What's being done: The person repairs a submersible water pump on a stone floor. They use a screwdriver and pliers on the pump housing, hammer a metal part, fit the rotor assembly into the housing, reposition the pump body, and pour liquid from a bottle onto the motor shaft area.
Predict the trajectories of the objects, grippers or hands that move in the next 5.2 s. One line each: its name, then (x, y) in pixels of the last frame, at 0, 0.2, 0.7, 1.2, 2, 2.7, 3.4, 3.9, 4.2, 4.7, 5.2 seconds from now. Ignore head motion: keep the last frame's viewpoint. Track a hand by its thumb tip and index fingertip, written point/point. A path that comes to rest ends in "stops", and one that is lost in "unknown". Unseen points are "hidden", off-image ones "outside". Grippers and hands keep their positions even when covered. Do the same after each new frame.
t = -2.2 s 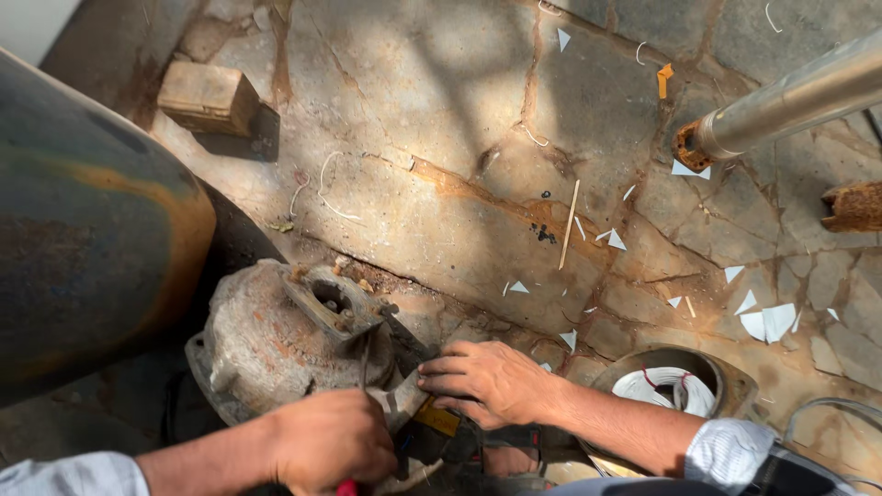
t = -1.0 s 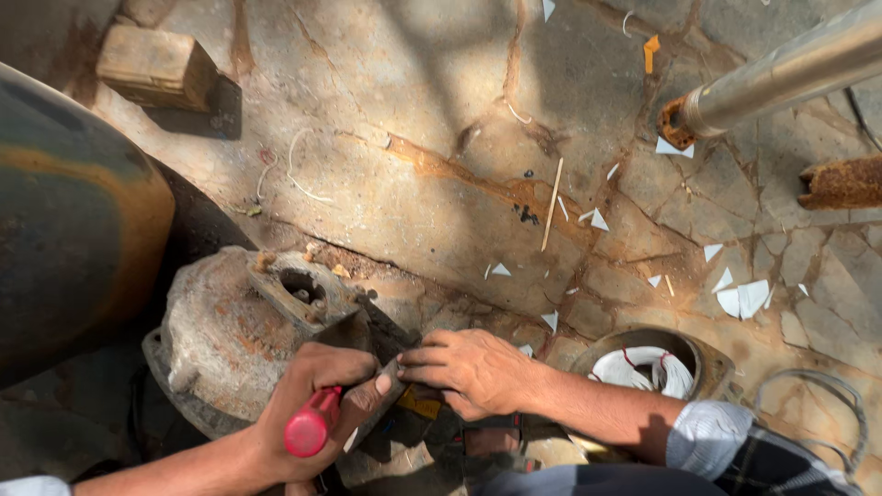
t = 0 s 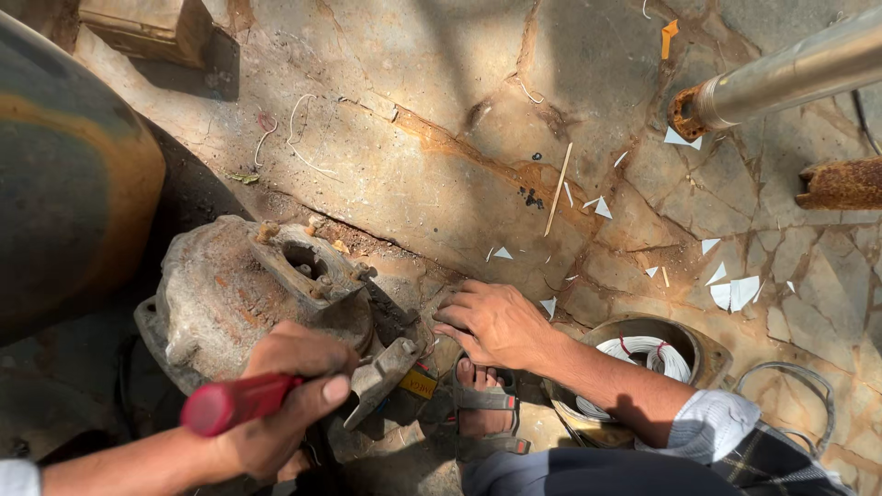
red-handled screwdriver: (276, 391) (289, 394) (307, 426) (301, 407) outside (124, 202) (171, 151) (162, 163) (178, 144) (184, 167) outside
left hand: (350, 398)/(321, 406) (363, 402)/(338, 402) (382, 422)/(346, 426) (367, 399)/(336, 400) (132, 200)/(167, 262) (175, 165)/(183, 222) (204, 137)/(195, 184) (198, 146)/(187, 193) (217, 148)/(204, 189) (227, 152)/(216, 191) (66, 158)/(91, 219)
right hand: (443, 336)/(446, 323) (445, 331)/(446, 319) (441, 346)/(439, 329) (431, 348)/(429, 331) (447, 339)/(443, 327) (450, 333)/(443, 320) (468, 334)/(457, 319) (470, 329)/(462, 314) (471, 324)/(463, 309) (469, 317)/(460, 303) (451, 292)/(440, 280)

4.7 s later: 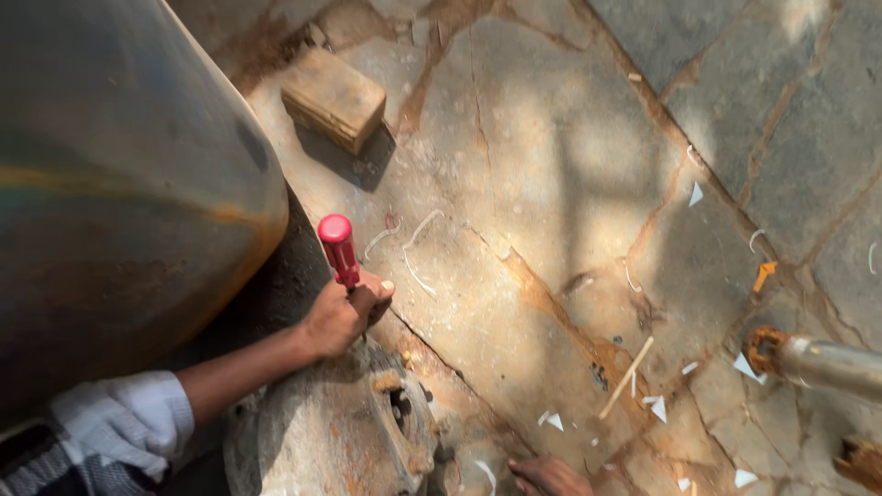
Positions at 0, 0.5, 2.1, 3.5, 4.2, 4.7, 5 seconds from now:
red-handled screwdriver: (347, 276) (200, 289) (261, 309) (234, 355) outside outside outside
left hand: (390, 276)/(365, 307) (287, 279)/(273, 331) (318, 326)/(295, 360) (287, 378)/(276, 403) outside outside outside
right hand: (514, 472)/(510, 455) (506, 441)/(500, 426) (663, 477)/outside outside outside outside outside

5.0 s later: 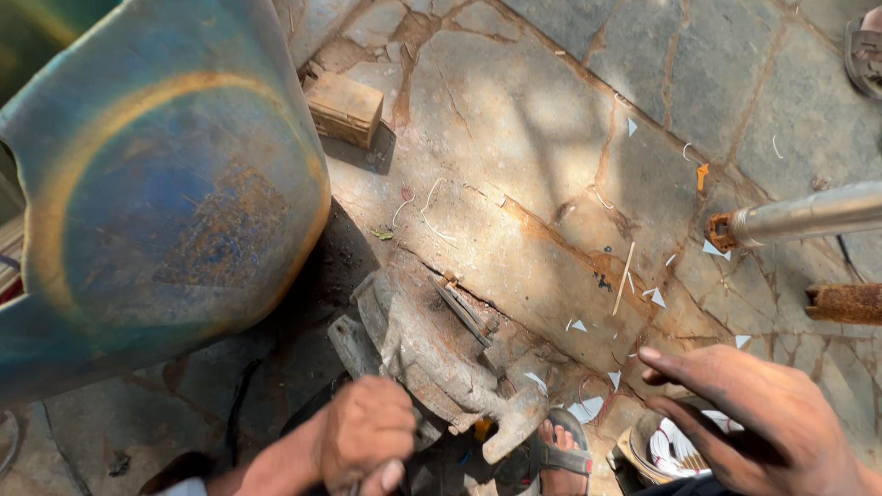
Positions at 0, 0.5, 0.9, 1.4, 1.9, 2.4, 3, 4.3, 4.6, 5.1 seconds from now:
red-handled screwdriver: (365, 448) (346, 442) (288, 415) (249, 436) (413, 488) outside (513, 473) (491, 456) (469, 444) (469, 447)
left hand: (400, 447)/(371, 436) (376, 426)/(346, 418) (354, 389)/(335, 384) (306, 405)/(286, 405) outside/(379, 487) (522, 488)/(511, 466) (504, 462)/(479, 445) (476, 417)/(484, 418) (452, 395)/(458, 394) (447, 395)/(453, 397)
right hand: (660, 414)/(651, 350) (657, 417)/(649, 353) (656, 417)/(652, 354) (665, 424)/(654, 363) (585, 484)/(563, 436) outside/(552, 477) (527, 471)/(523, 444) (586, 465)/(565, 448) (572, 470)/(553, 450) (548, 493)/(545, 468)

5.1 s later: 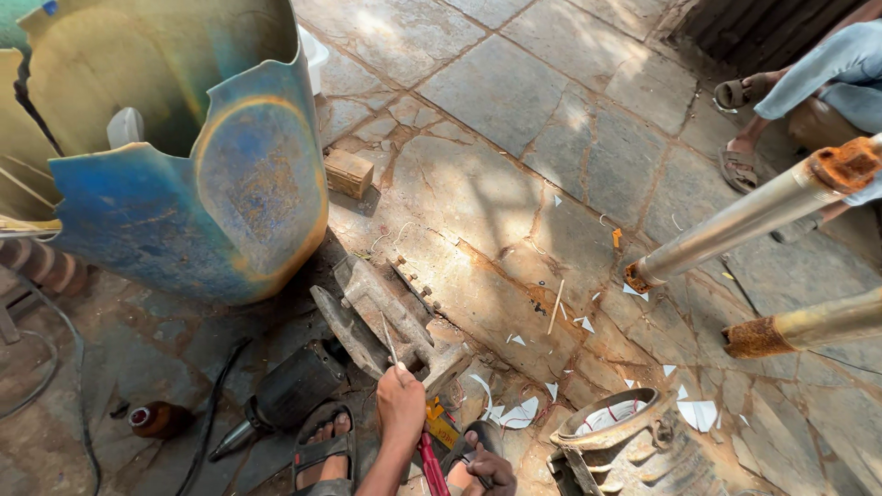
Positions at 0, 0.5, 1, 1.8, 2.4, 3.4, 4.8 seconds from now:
red-handled screwdriver: (413, 413) (388, 389) (395, 408) (420, 396) (420, 390) (414, 396) (406, 388)
left hand: (398, 362)/(404, 373) (385, 345)/(392, 360) (384, 347)/(398, 367) (397, 347)/(413, 361) (402, 350)/(411, 339) (397, 345)/(407, 336) (384, 333)/(393, 327)
right hand: (473, 440)/(476, 430) (423, 442)/(440, 425) (387, 458)/(424, 438) (442, 425)/(465, 417) (444, 417)/(464, 407) (470, 427)/(479, 411) (439, 411)/(441, 395)

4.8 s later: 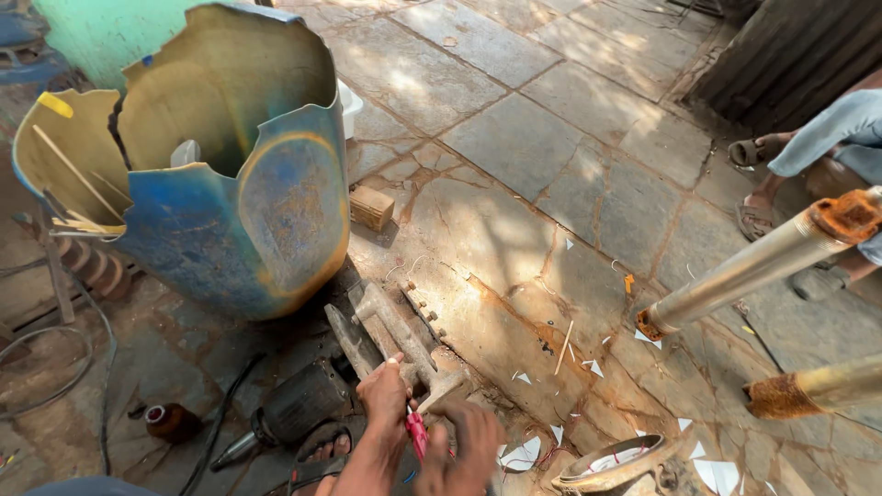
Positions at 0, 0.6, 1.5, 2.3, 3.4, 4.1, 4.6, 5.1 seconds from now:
red-handled screwdriver: (409, 413) (415, 418) (414, 428) (423, 419) (421, 451) (414, 448) (568, 481) hidden
left hand: (392, 356)/(401, 352) (392, 362)/(403, 353) (391, 375)/(405, 373) (344, 392)/(380, 406) (403, 434)/(402, 439) (407, 431)/(399, 435) (380, 418)/(403, 442) (349, 313)/(367, 336)
right hand: (436, 427)/(439, 413) (447, 412)/(451, 402) (444, 414)/(462, 403) (425, 425)/(426, 409) (407, 451)/(417, 432) (409, 457)/(420, 439) (539, 475)/(541, 463) outside

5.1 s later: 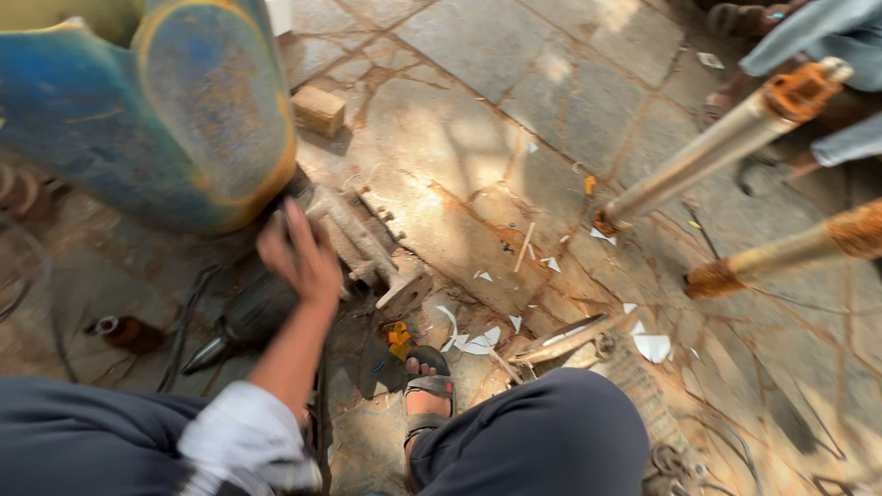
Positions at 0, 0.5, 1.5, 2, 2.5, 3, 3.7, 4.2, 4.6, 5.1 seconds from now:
red-handled screwdriver: hidden hidden hidden hidden hidden hidden hidden (517, 459) outside (533, 395)
cast-metal pump housing with rotor and shaft: (351, 251) (351, 251) (327, 255) (359, 191) (409, 187) (421, 217) (431, 189) (429, 191) stops
left hand: (288, 206)/(313, 233) (204, 309)/(191, 295) (226, 349)/(208, 335) (235, 280)/(218, 273) (319, 151)/(307, 139) (430, 191)/(428, 188) (471, 82)/(453, 114) unknown
right hand: (577, 403)/(575, 388) (555, 379)/(556, 368) (385, 339)/(383, 325) (427, 260)/(424, 250) (479, 264)/(471, 254) (453, 203)/(459, 183) (450, 145)/(461, 130) (517, 435)/(517, 433) outside (523, 398)/(541, 392)

